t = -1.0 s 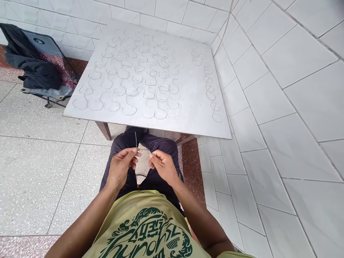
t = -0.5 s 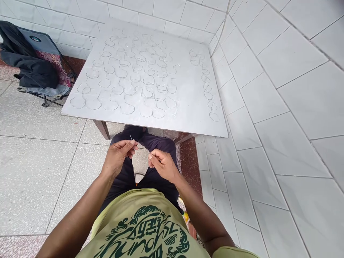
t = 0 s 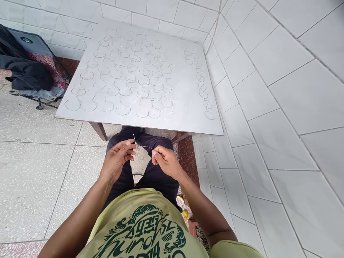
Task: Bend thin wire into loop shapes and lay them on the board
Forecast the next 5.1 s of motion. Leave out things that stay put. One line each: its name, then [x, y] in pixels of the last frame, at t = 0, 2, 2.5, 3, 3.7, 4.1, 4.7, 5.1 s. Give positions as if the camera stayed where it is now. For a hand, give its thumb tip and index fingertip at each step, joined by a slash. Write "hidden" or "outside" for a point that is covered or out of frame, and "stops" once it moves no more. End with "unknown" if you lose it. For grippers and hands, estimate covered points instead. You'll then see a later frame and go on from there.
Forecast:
thin wire loop: [142, 146] hidden hidden hidden hidden hidden [191, 67] [191, 67]
thin wire loop: hidden [173, 65] [177, 78] [181, 93] [180, 103] [190, 106] [150, 127] [143, 131]
right hand: [153, 152]/[155, 160] [178, 70]/[174, 65] unknown

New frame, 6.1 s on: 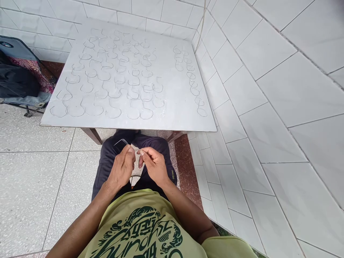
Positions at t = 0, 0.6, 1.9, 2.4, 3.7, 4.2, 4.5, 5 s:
thin wire loop: [129, 144] [126, 150] [130, 181] [129, 184] [120, 162] [124, 162] [127, 165] [140, 175]
left hand: [132, 149]/[133, 161] [128, 157]/[131, 149] [134, 172]/[124, 185] [131, 174]/[122, 188] [122, 166]/[125, 161] [124, 169]/[129, 167] [125, 169]/[131, 168] [130, 171]/[133, 178]
right hand: [141, 152]/[138, 157] [138, 157]/[134, 158] [142, 164]/[136, 166] [139, 165]/[140, 167] [135, 163]/[129, 165] [132, 164]/[125, 159] [138, 154]/[130, 157] [134, 159]/[135, 157]

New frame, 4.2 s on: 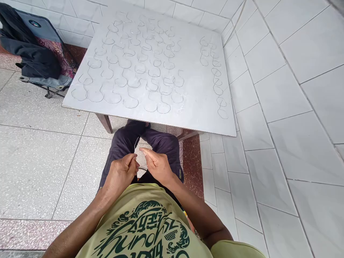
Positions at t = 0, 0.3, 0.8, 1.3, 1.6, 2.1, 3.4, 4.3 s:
thin wire loop: [136, 152] [140, 156] [151, 168] [152, 168] [151, 173] [149, 158] [151, 161] [145, 146]
left hand: [136, 159]/[140, 158] [137, 159]/[142, 160] [142, 162]/[144, 169] [140, 162]/[143, 168] [143, 164]/[143, 175] [139, 157]/[143, 155] [142, 159]/[146, 158] [138, 151]/[142, 148]
right hand: [144, 156]/[137, 150] [152, 146]/[142, 148] [148, 151]/[149, 149] [151, 147]/[146, 149] [152, 149]/[149, 155] [150, 150]/[146, 151] [151, 141]/[147, 148] [146, 153]/[139, 154]

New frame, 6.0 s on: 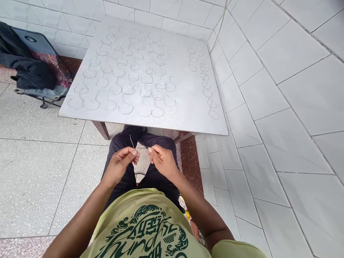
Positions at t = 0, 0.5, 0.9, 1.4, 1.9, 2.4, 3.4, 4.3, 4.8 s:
thin wire loop: [138, 147] [149, 141] [197, 82] [194, 73] hidden hidden hidden [194, 77] [194, 77]
thin wire loop: [170, 85] [170, 85] [170, 85] [170, 85] [170, 85] [172, 85] [170, 103] [156, 125] [152, 133]
left hand: [137, 153]/[137, 159] [142, 148]/[145, 153] [133, 155]/[131, 154] unknown
right hand: [148, 151]/[149, 158] [159, 145]/[156, 151] [200, 82]/[196, 85] [194, 73]/[193, 75] [178, 80]/[180, 81] [179, 87]/[178, 84] [187, 88]/[186, 90] [163, 126]/[159, 126] [165, 122]/[164, 119]

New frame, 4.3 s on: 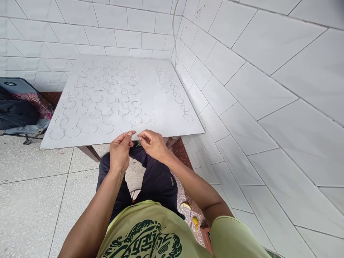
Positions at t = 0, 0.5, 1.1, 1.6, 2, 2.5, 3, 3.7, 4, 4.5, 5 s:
thin wire loop: [135, 139] [132, 147] [131, 162] [116, 205] [115, 192] [126, 160] [121, 163] [125, 174] [126, 176] [125, 176] [123, 183]
left hand: [134, 133]/[134, 134] [133, 140]/[134, 141] [132, 163]/[131, 165] [128, 205]/[128, 208] [125, 179]/[126, 183] [126, 163]/[125, 159] [126, 168]/[126, 168] [125, 177]/[128, 174] [124, 181]/[129, 174] [124, 178]/[128, 173] [124, 177]/[124, 182]
right hand: [142, 138]/[138, 140] [141, 135]/[140, 132] [143, 155]/[146, 163] [151, 192]/[162, 199] [134, 166]/[131, 162] [129, 170]/[134, 180] [123, 180]/[128, 181] [126, 166]/[127, 169] [127, 166]/[128, 171] [128, 165]/[129, 168] [129, 167]/[128, 167]

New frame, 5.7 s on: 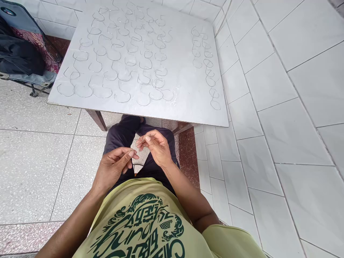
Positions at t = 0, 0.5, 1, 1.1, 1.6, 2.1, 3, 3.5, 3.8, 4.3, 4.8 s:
thin wire loop: [138, 161] [145, 159] [145, 161] [145, 160] [135, 139] [138, 137] [186, 101] [194, 76] [197, 66] [196, 67] [195, 67]
left hand: [134, 153]/[136, 155] [134, 153]/[135, 153] [135, 156]/[135, 155] [135, 155]/[135, 155] [131, 145]/[133, 145] [132, 148]/[135, 148] [134, 149]/[133, 147] [122, 153]/[120, 153] unknown
right hand: [147, 138]/[146, 139] [149, 135]/[147, 141] [149, 132]/[145, 140] [149, 131]/[143, 138] [143, 145]/[142, 153] [144, 145]/[149, 154] [188, 104]/[188, 112] unknown

